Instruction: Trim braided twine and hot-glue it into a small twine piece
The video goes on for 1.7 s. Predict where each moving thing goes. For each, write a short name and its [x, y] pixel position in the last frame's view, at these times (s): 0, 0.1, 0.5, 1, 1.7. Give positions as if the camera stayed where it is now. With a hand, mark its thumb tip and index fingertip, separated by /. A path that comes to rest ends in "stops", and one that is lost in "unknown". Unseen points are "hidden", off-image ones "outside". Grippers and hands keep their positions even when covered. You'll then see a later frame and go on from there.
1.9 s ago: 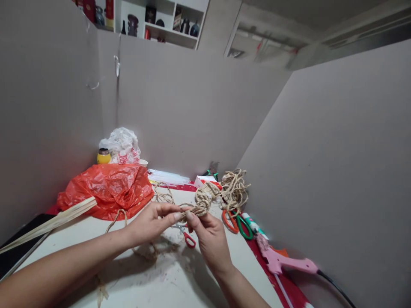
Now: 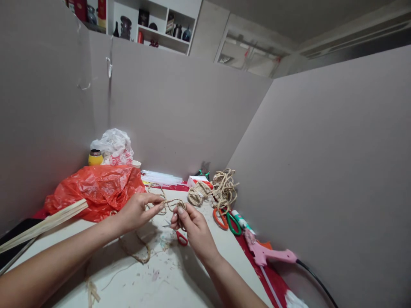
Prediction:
braided twine length: [176, 206] [176, 208] [176, 216] [175, 208] [165, 201]
left hand: [212, 203]/[216, 204] [214, 208]/[220, 208] [215, 216]/[223, 211] [217, 213]/[219, 194] [209, 205]/[215, 192]
right hand: [227, 204]/[222, 210] [229, 203]/[223, 208] [227, 204]/[220, 204] [222, 196]/[220, 191] [219, 186]/[216, 185]

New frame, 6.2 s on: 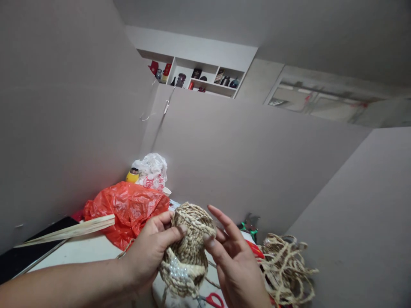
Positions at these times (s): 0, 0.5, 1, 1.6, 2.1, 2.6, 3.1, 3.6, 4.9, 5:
small woven twine piece with pearls: [187, 249] [213, 257] [214, 251] [214, 244] [216, 226] [211, 225] [217, 224] [214, 227] [226, 211] [231, 212]
left hand: [241, 227]/[245, 214] [248, 237]/[251, 220] [248, 237]/[249, 221] [247, 239]/[249, 225] [247, 231]/[249, 224] [241, 233]/[243, 232] [236, 218]/[241, 228] [236, 219]/[235, 234] [239, 240]/[236, 239] [239, 249]/[236, 248]
right hand: [258, 231]/[259, 205] [261, 240]/[260, 211] [255, 237]/[253, 217] [246, 238]/[245, 221] [249, 232]/[246, 220] [252, 231]/[243, 235] [255, 225]/[248, 218] [248, 231]/[244, 223] [269, 217]/[266, 219] unknown

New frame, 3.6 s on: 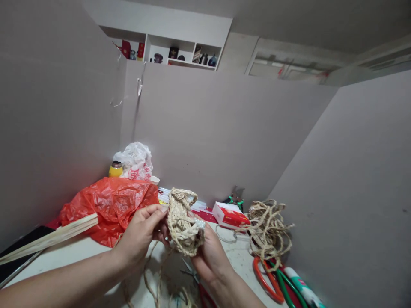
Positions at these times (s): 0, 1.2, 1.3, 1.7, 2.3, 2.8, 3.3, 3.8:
braided twine length: [166, 295] [166, 295] [166, 295] [166, 295] [166, 295] [166, 295] [182, 279] [187, 279]
small woven twine piece with pearls: [184, 222] [207, 199] [213, 200] [229, 202] [231, 198] stops
left hand: [219, 205]/[220, 221] [226, 225]/[224, 225] [228, 234]/[226, 233] [222, 221]/[221, 222] [219, 227]/[219, 227] [220, 229]/[221, 229] [220, 223]/[221, 223] [230, 238]/[226, 243]
right hand: [234, 215]/[230, 207] [255, 196]/[253, 199] unknown

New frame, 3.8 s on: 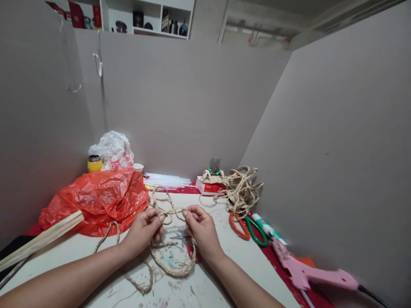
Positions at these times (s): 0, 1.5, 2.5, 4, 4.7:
braided twine length: [169, 257] [167, 258] [170, 259] [175, 241] [173, 244]
left hand: [216, 213]/[214, 218] [218, 213]/[216, 219] [224, 221]/[223, 228] [225, 226]/[226, 236] [222, 223]/[223, 226]
right hand: [232, 207]/[236, 212] [235, 210]/[232, 207] [228, 216]/[225, 217] [245, 197]/[244, 202] [222, 220]/[220, 216]

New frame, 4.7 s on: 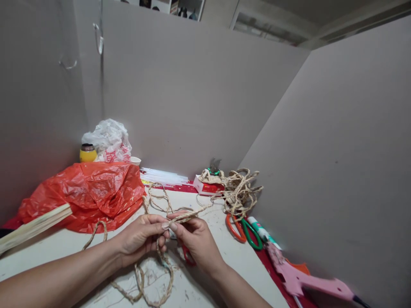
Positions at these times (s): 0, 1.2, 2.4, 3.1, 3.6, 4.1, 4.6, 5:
braided twine length: [164, 252] [156, 271] [165, 262] [169, 262] [170, 260] stops
left hand: [219, 224]/[219, 227] [226, 242]/[228, 231] [205, 196]/[203, 203] [200, 200]/[200, 200] [207, 209]/[206, 209] [217, 211]/[217, 219] [218, 216]/[222, 220] [218, 217]/[219, 223]
right hand: [220, 221]/[217, 216] [231, 243]/[228, 252] [229, 209]/[233, 213] [226, 218]/[224, 206] [223, 212]/[219, 227] [226, 224]/[216, 209] [231, 226]/[217, 210] [229, 225]/[217, 221]

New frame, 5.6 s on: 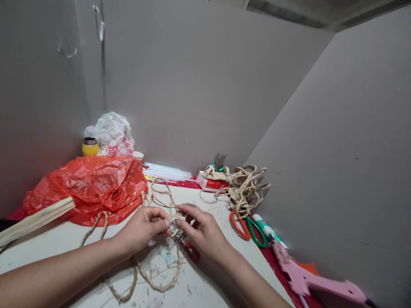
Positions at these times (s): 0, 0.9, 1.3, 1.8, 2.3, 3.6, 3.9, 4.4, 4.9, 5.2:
braided twine length: [176, 252] [177, 251] [173, 244] [166, 243] [166, 245] [168, 224] [165, 223] [165, 220] [160, 229] [160, 235]
left hand: [225, 220]/[220, 224] [221, 212]/[222, 223] [220, 210]/[221, 213] [221, 210]/[224, 215] [225, 215]/[230, 211] [219, 211]/[218, 208] [216, 207]/[215, 204] [214, 205]/[213, 201] [221, 219]/[221, 215] [222, 217]/[221, 215]
right hand: [227, 217]/[223, 206] [225, 214]/[224, 220] [226, 212]/[229, 215] [218, 222]/[223, 224] [218, 225]/[217, 223] [229, 211]/[231, 213] [230, 208]/[227, 210] [239, 202]/[237, 207] [223, 223]/[219, 222] [220, 220]/[221, 225]

